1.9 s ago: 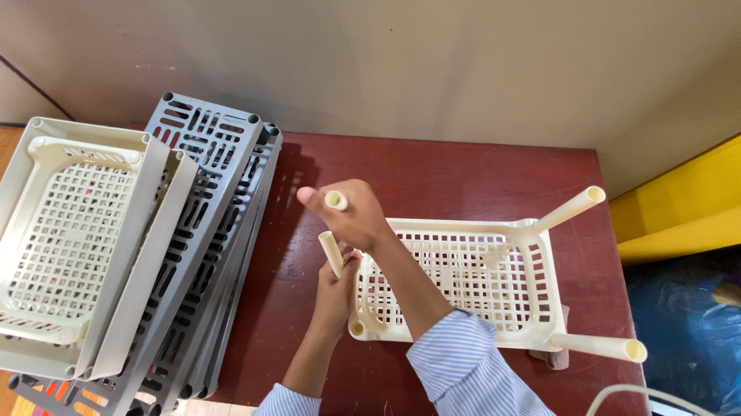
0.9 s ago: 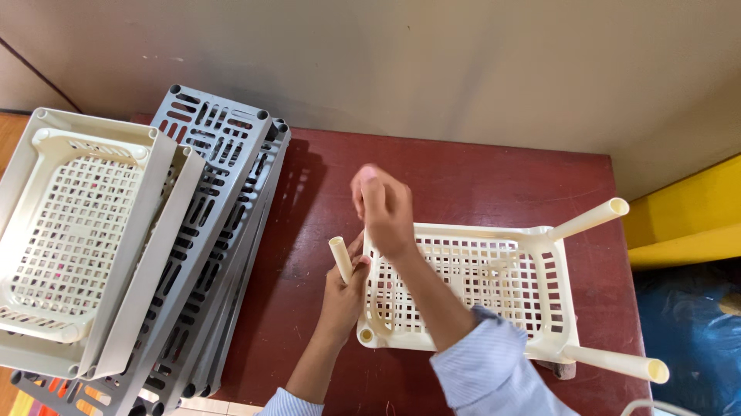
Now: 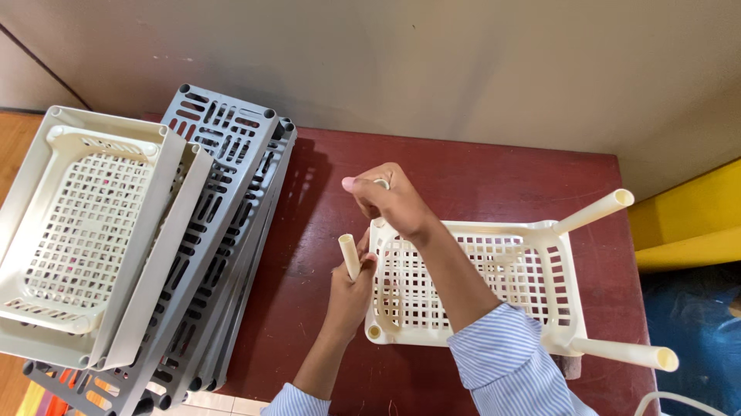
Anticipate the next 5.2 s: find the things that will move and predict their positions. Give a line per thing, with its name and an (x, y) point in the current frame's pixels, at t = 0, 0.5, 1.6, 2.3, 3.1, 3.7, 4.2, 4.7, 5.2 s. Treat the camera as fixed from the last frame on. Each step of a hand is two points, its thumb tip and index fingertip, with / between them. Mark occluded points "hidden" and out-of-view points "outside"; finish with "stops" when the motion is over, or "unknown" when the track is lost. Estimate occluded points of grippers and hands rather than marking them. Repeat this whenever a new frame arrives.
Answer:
cream plastic tiered rack: (472, 285) (469, 283) (470, 287) (469, 288) (476, 287) (476, 284) (477, 287) (468, 274) (469, 270)
cream plastic tube: (381, 201) (369, 208) (372, 207) (363, 211) (374, 212) (366, 208) (371, 212) (388, 205) (388, 205)
cream plastic tube: (351, 259) (349, 257) (350, 260) (350, 263) (356, 265) (356, 265) (357, 263) (357, 265) (401, 298)
left hand: (371, 257)/(379, 245) (370, 259)/(379, 257) (369, 261)/(369, 238) (368, 263)/(376, 269) (372, 268)/(381, 261) (375, 263)/(380, 259) (376, 259)/(383, 268) (370, 276)/(351, 231) (364, 254)/(361, 241)
right hand: (346, 176)/(369, 204) (348, 170)/(371, 211) (341, 190)/(367, 215) (341, 195)/(372, 213) (343, 192)/(356, 218) (341, 199)/(370, 216) (353, 210)/(391, 215) (345, 249)/(366, 233) (412, 248)/(421, 291)

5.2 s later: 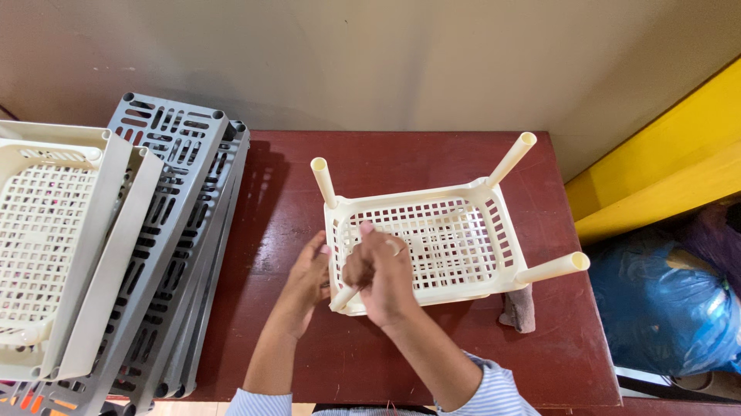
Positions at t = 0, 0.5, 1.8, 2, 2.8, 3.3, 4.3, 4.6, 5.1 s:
cream plastic tube: (361, 280) (339, 266) (327, 294) (326, 288) (329, 276) (324, 277) (316, 279) (314, 277) (320, 283)
left hand: (326, 245)/(324, 235) (339, 238)/(344, 224) (334, 241)/(341, 223) (333, 237)/(337, 211) (328, 240)/(334, 221) (327, 244)/(327, 225) (328, 241)/(335, 223) (323, 242)/(334, 226) (321, 243)/(334, 225)
right hand: (368, 230)/(380, 270) (312, 241)/(329, 278) (306, 283)/(317, 308) (317, 289)/(339, 297) (298, 252)/(310, 292) (278, 261)/(314, 291) (278, 271)/(306, 302) (278, 273)/(319, 291) (285, 299)/(329, 297)

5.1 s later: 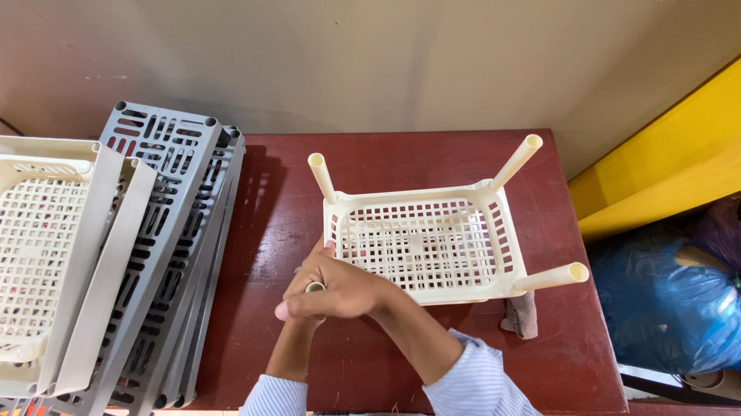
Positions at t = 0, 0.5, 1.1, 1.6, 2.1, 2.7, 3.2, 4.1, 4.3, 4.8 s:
cream plastic tiered rack: (419, 246) (417, 245) (419, 245) (422, 248) (372, 242) (372, 242) (372, 242) (372, 242) (372, 242) (404, 244)
cream plastic tube: (320, 291) (318, 291) (325, 290) (352, 295) (318, 287) stops
cream lattice basket tray: (27, 259) (27, 259) (27, 259) (27, 259) (27, 259) (112, 242) (85, 247) (179, 254) (344, 292) (460, 333)
left hand: (322, 248)/(335, 230) (324, 249)/(340, 233) (328, 243)/(346, 237) (350, 244)/(361, 229) (124, 292)/(124, 269) (73, 296)/(23, 283) outside outside (176, 337)/(155, 250) (343, 341)/(314, 283)
right hand: (285, 307)/(329, 304) (280, 286)/(310, 314) (282, 293)/(303, 304) (323, 303)/(330, 308) (241, 298)/(256, 289) (115, 303)/(113, 296) (153, 272)/(156, 265) (354, 276)/(361, 230) (506, 336)/(514, 282) (616, 380)/(610, 329)

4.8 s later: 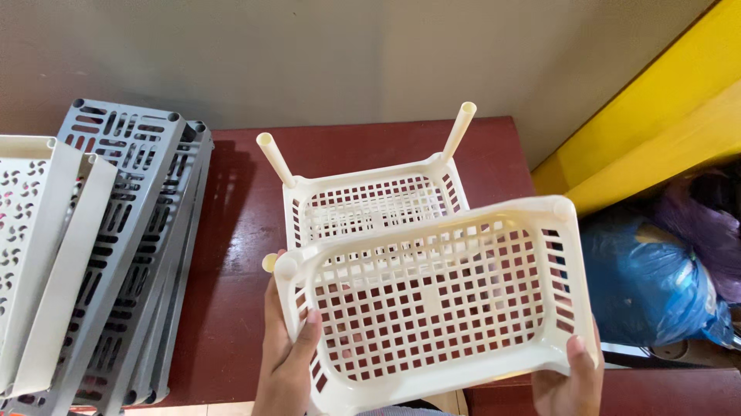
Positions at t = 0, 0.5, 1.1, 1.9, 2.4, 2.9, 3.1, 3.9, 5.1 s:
cream plastic tiered rack: (376, 220) (388, 217) (385, 163) (385, 142) stops
cream lattice basket tray: (431, 300) (410, 317) (389, 250) (380, 244) (383, 254) (398, 261) (407, 263) (423, 272) (406, 246)
gray cloth: (487, 276) (487, 276) (487, 276) (493, 275) (499, 291) (512, 247) (471, 240) (380, 249) (360, 258)
left hand: (318, 312)/(290, 261) (317, 326)/(263, 282) (317, 235)/(294, 189) (302, 248)/(294, 227) (286, 268)/(308, 256) (309, 278)/(315, 259) (319, 275)/(323, 258) (341, 272)/(352, 258) (316, 254)/(333, 242)
right hand: (574, 336)/(571, 293) (567, 327)/(557, 296) (449, 211)/(430, 204) (482, 244)/(497, 231) (487, 292)/(496, 272) (511, 274)/(519, 244) (473, 265)/(476, 231) (373, 274)/(375, 254) (364, 292)/(354, 270)

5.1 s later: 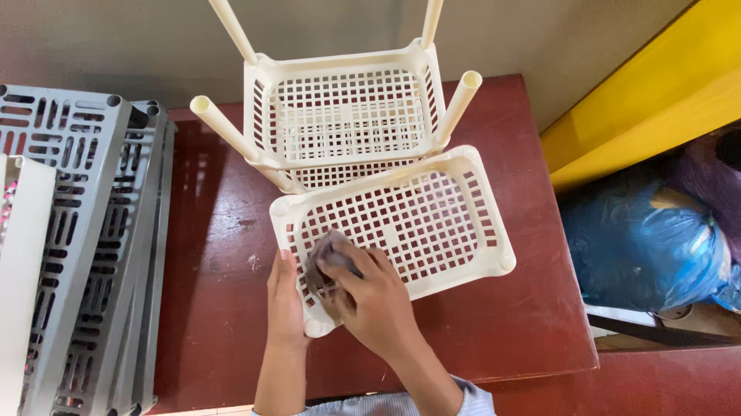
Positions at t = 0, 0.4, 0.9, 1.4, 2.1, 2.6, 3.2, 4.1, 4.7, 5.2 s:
cream lattice basket tray: (390, 237) (409, 251) (397, 244) (393, 241) (388, 253) (394, 261) (371, 256) (393, 279) (382, 266) (378, 266)
gray cloth: (329, 261) (400, 210) (452, 218) (417, 243) (447, 241) (396, 278) (365, 284) (356, 248) (355, 270) (356, 277)
left hand: (284, 252)/(307, 235) (303, 259)/(321, 242) (285, 260)/(318, 246) (284, 263)/(312, 248) (279, 270)/(306, 256) (291, 259)/(316, 252) (264, 262)/(293, 254) (295, 265)/(310, 248) (278, 265)/(299, 251) (278, 267)/(296, 250)
right hand: (342, 293)/(328, 269) (386, 230)/(398, 201) (432, 235)/(444, 209) (419, 263)/(421, 251) (438, 247)/(457, 227) (402, 294)/(400, 276) (375, 288)/(375, 281) (357, 270)/(373, 238) (351, 289)/(361, 265) (353, 295)/(359, 273)

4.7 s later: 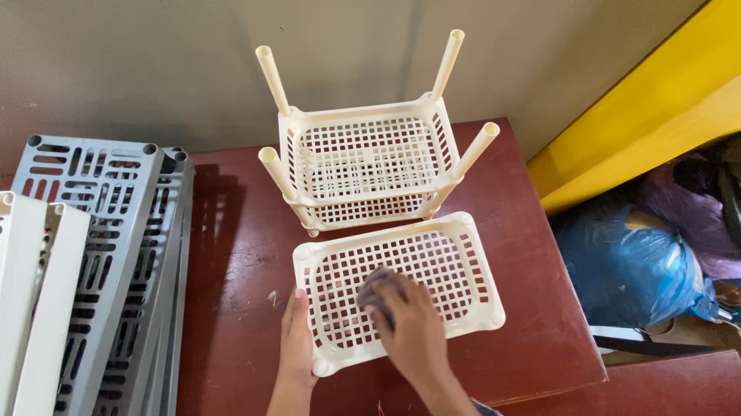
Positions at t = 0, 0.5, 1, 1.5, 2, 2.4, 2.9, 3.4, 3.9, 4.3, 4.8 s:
cream lattice basket tray: (396, 288) (392, 289) (403, 292) (410, 299) (388, 288) (377, 285) (383, 279) (393, 285) (396, 289) (386, 281) (394, 287)
gray cloth: (377, 291) (378, 298) (372, 289) (423, 260) (435, 266) (357, 309) (325, 317) (331, 301) (372, 259) (433, 266) (367, 308)
left hand: (298, 292)/(316, 278) (299, 294)/(313, 277) (312, 295)/(326, 279) (317, 299)/(332, 284) (301, 298)/(312, 280) (286, 298)/(302, 283) (287, 295)/(311, 284) (298, 299)/(319, 287) (303, 297)/(319, 282) (294, 297)/(317, 287) (302, 297)/(322, 285)
right hand: (370, 312)/(377, 288) (371, 318)/(376, 295) (368, 319)/(357, 289) (414, 273)/(426, 250) (421, 280)/(435, 251) (363, 326)/(357, 313) (339, 345)/(330, 323) (344, 325)/(337, 301) (366, 276)/(375, 248) (434, 276)/(443, 255) (376, 326)/(366, 304)

